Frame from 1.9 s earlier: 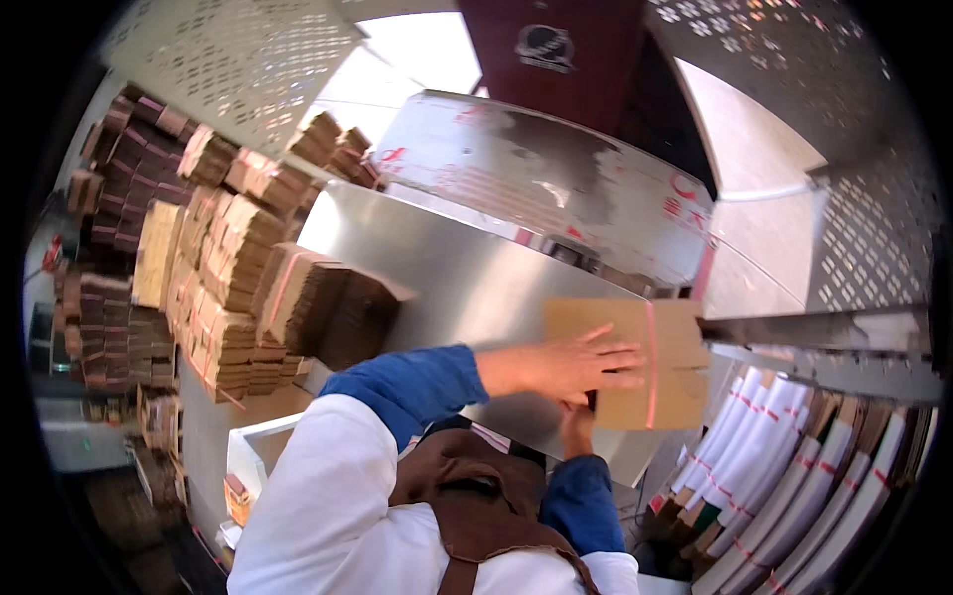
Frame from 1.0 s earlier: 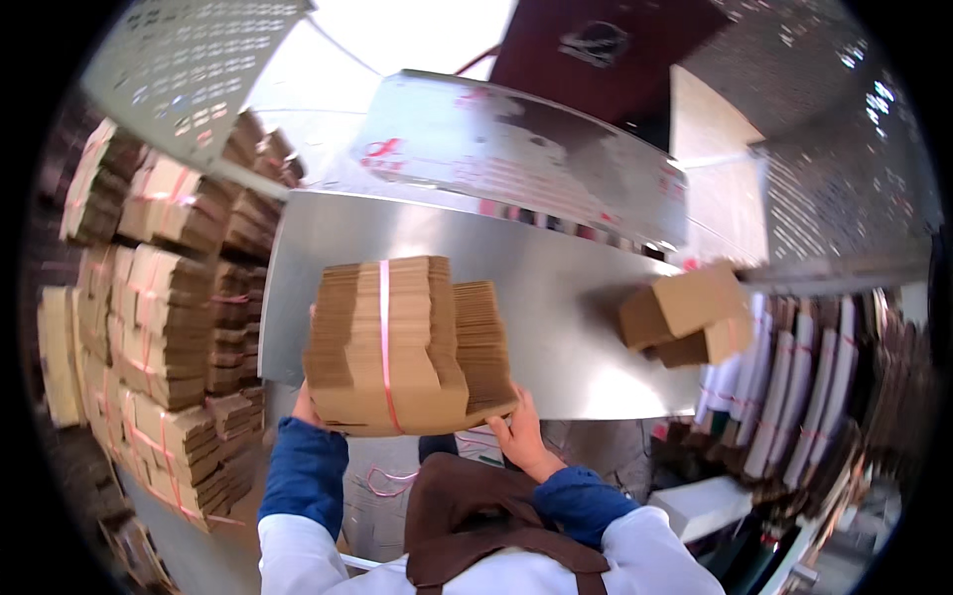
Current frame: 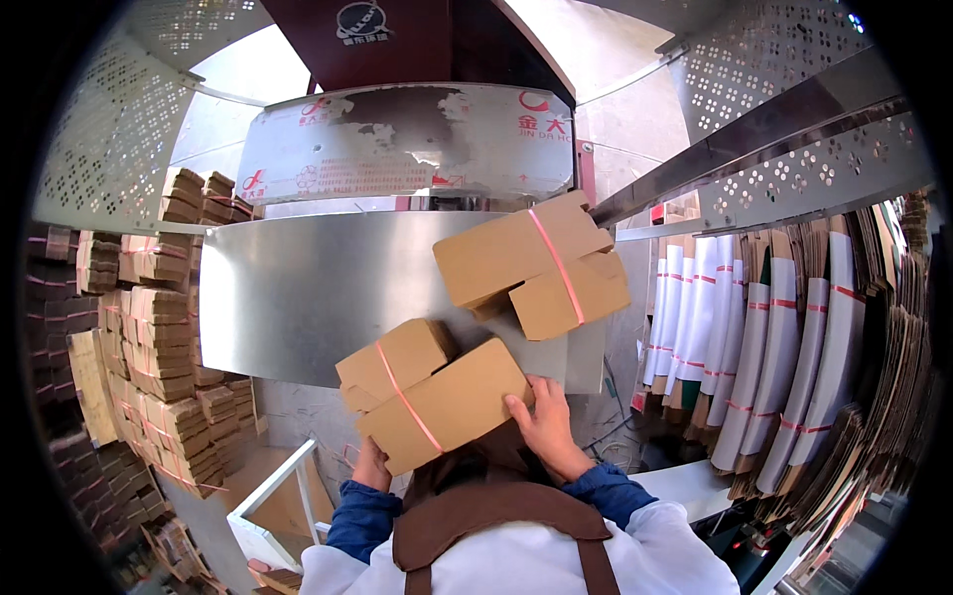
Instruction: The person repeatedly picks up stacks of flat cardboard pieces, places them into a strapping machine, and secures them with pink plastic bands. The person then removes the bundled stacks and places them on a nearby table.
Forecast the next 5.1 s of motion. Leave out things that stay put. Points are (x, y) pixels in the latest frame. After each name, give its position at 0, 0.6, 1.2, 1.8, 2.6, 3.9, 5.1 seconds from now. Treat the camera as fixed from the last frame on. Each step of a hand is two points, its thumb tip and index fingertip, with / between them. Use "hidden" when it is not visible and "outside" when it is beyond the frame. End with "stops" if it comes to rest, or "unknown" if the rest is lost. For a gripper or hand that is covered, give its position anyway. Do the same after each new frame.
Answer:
strapped bundle of flat cardboard: (532, 268) (532, 268) (512, 241) (516, 185) (527, 160) (528, 164) (524, 171)
strapped bundle of flat cardboard: (432, 394) (439, 328) (411, 303) (405, 216) (406, 199) (413, 196) (416, 195)
left hand: (368, 423)/(384, 414) (376, 355)/(387, 349) (349, 323)/(353, 313) (351, 227)/(354, 224) (362, 195)/(363, 201) stops
right hand: (507, 401)/(526, 377) (585, 316)/(617, 295) (579, 282)/(586, 270) (577, 247)/(597, 253) (502, 241)/(485, 208) (501, 234)/(487, 204) (572, 164)/(602, 156)

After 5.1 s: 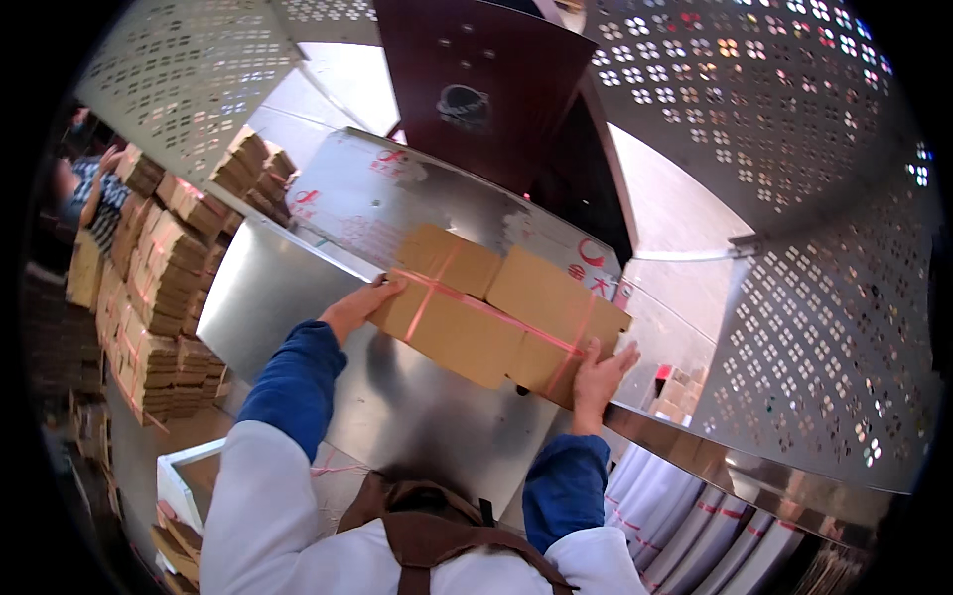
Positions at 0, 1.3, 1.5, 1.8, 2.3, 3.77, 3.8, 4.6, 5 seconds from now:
strapped bundle of flat cardboard: (554, 320) (244, 287) stops
strapped bundle of flat cardboard: (447, 305) (202, 360) stops
stack of flat cardboard pieces: hidden outside outside outside outside (376, 489) (383, 483) (426, 402) (447, 390)
left hand: (402, 281)/(401, 278) (220, 504)/(222, 512) (235, 574)/(243, 587) outside outside (322, 474)/(341, 436) (330, 461)/(350, 430) (370, 444)/(373, 367) (401, 420)/(392, 355)
right hand: (598, 341)/(629, 340) (173, 318)/(164, 295) (155, 438)/(144, 423) (165, 546)/(156, 538) (190, 580)/(194, 576) (464, 451)/(459, 460) (469, 442)/(464, 454) (516, 435)/(515, 417) (469, 412)/(534, 388)

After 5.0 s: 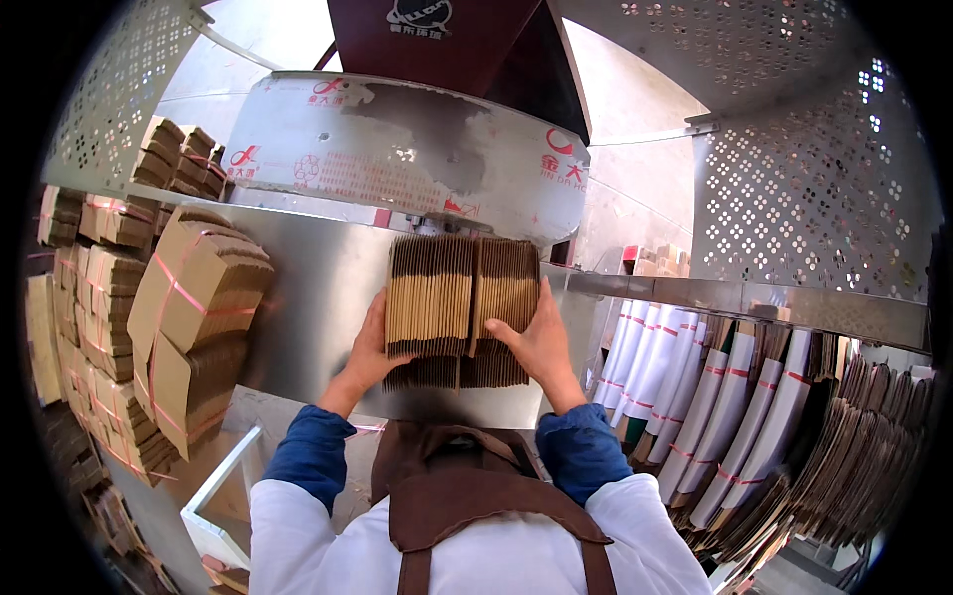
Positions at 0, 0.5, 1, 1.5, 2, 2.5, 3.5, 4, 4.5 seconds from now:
stack of flat cardboard pieces: (462, 305) (448, 308) (493, 314) (518, 331) (556, 329) (540, 324) (505, 326) (486, 301) (540, 286)
left hand: (415, 357)/(385, 289) (409, 364)/(385, 308) (482, 371)/(473, 299) (538, 389)/(531, 334) (518, 408)/(515, 386) (519, 404)/(518, 387) (509, 384)/(515, 324) (437, 346)/(414, 284) (496, 325)/(479, 267)
right hand: (492, 322)/(545, 280) (524, 315)/(527, 294) (553, 323)/(523, 320) (538, 238)/(533, 232) (473, 169)/(452, 175) (513, 163)/(488, 158) (560, 305)/(538, 317) (538, 340)/(548, 314) (546, 348)/(558, 340)

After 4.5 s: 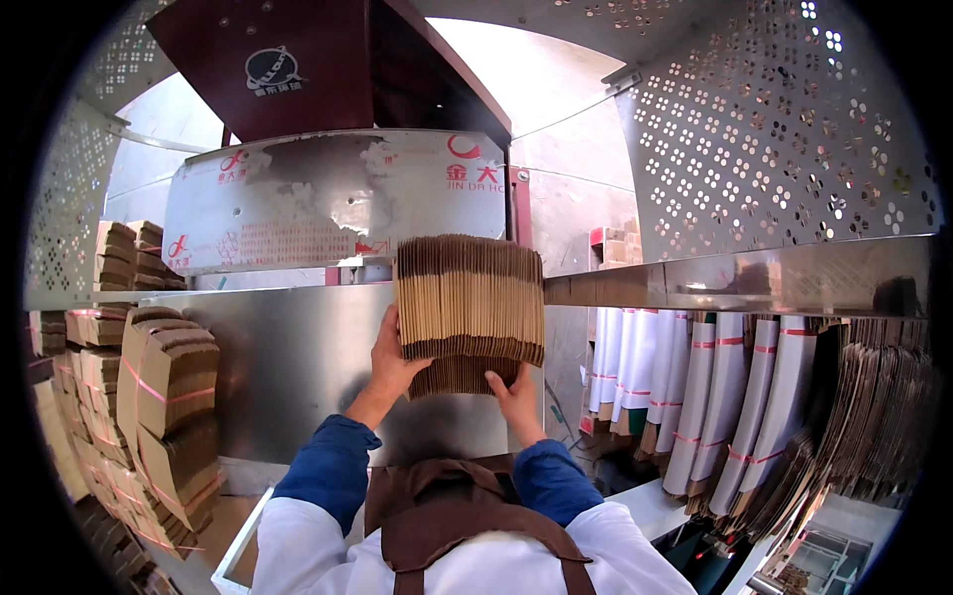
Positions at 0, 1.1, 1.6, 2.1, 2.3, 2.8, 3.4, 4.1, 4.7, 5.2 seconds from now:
stack of flat cardboard pieces: (468, 308) (472, 257) (475, 255) (472, 256) (472, 255) (472, 255) (473, 256) (462, 396) (429, 403) (375, 367)
left hand: (432, 359)/(398, 304) (439, 310)/(405, 266) (441, 305)/(410, 266) (439, 305)/(410, 266) (441, 305)/(410, 264) (439, 304)/(409, 260) (435, 300)/(403, 259) (422, 422)/(372, 340) (398, 455)/(359, 358) (351, 398)/(324, 365)
right hand: (496, 369)/(510, 356) (501, 326)/(508, 320) (501, 322)/(511, 314) (498, 324)/(506, 317) (500, 324)/(509, 311) (498, 328)/(509, 312) (498, 327)/(507, 313) (519, 419)/(540, 333) (519, 406)/(509, 349) (432, 362)/(441, 328)

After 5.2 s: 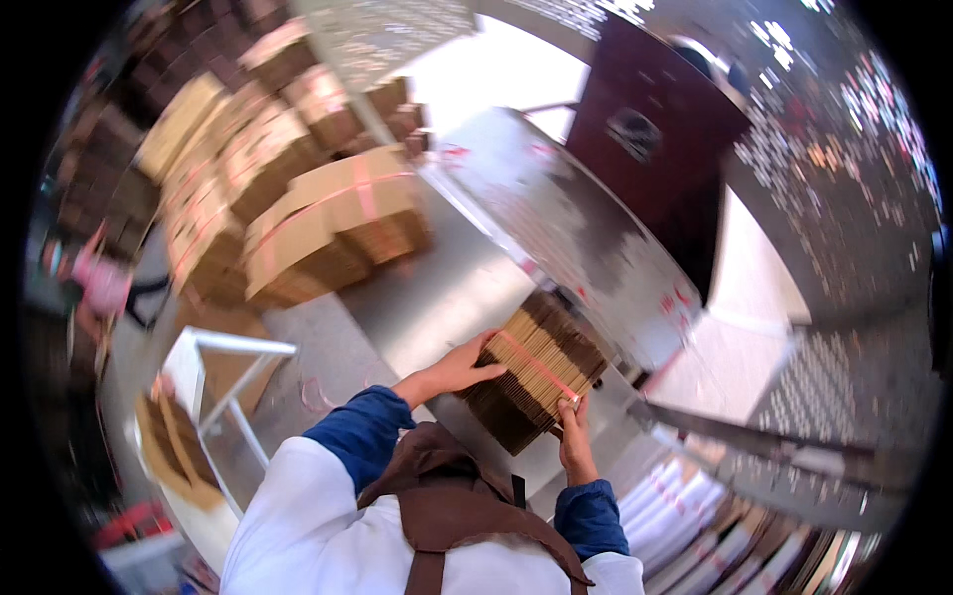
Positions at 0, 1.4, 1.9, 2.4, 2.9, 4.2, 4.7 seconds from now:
stack of flat cardboard pieces: (533, 369) hidden hidden hidden (430, 291) stops
stack of flat cardboard pieces: hidden (188, 437) (201, 467) (191, 466) (288, 466) (564, 408) (571, 394)
left hand: (508, 369)/(502, 333) (215, 468)/(214, 492) (231, 475)/(228, 493) (225, 499)/(210, 494) (267, 496)/(259, 457) (500, 416)/(520, 361) (511, 413)/(523, 358)
right hand: (565, 402)/(581, 389) (162, 376)/(163, 370) (175, 433)/(173, 433) (181, 428)/(177, 415) (345, 468)/(358, 433) (631, 442)/(629, 425) (585, 406)/(651, 400)

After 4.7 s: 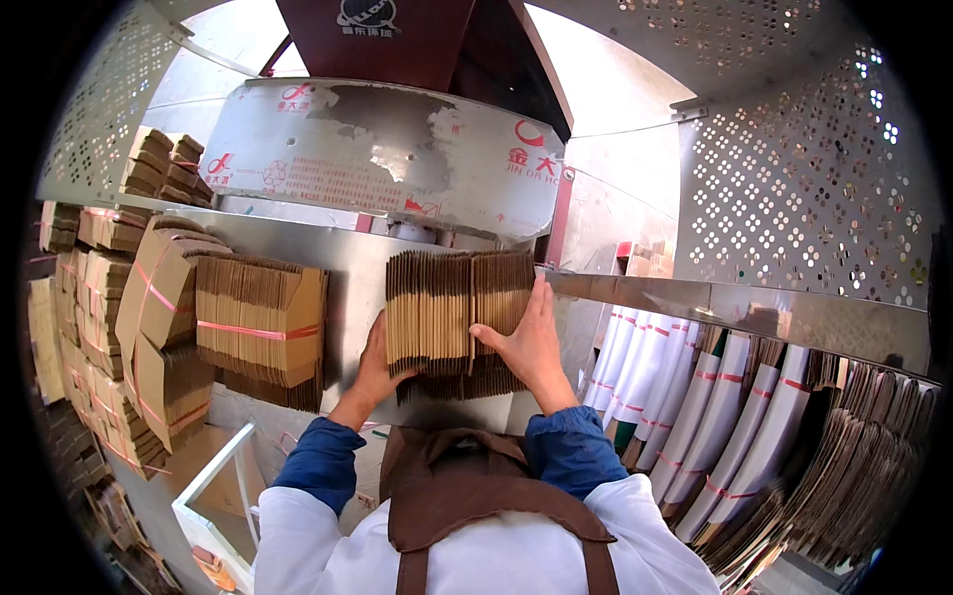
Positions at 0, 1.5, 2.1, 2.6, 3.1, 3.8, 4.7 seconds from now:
stack of flat cardboard pieces: (460, 320) (451, 345) (504, 338) (464, 342) (469, 343) (464, 322) (509, 266)
left hand: (421, 371)/(394, 313) (490, 403)/(475, 353) (493, 427)/(482, 389) (490, 407)/(495, 375) (504, 402)/(498, 359) (419, 370)/(395, 308) (467, 305)/(446, 243)
right hand: (480, 327)/(549, 275) (409, 222)/(412, 216) (418, 177)/(407, 183) (432, 200)/(426, 196) (531, 316)/(524, 324) (526, 334)/(532, 325) (520, 326)/(534, 322)

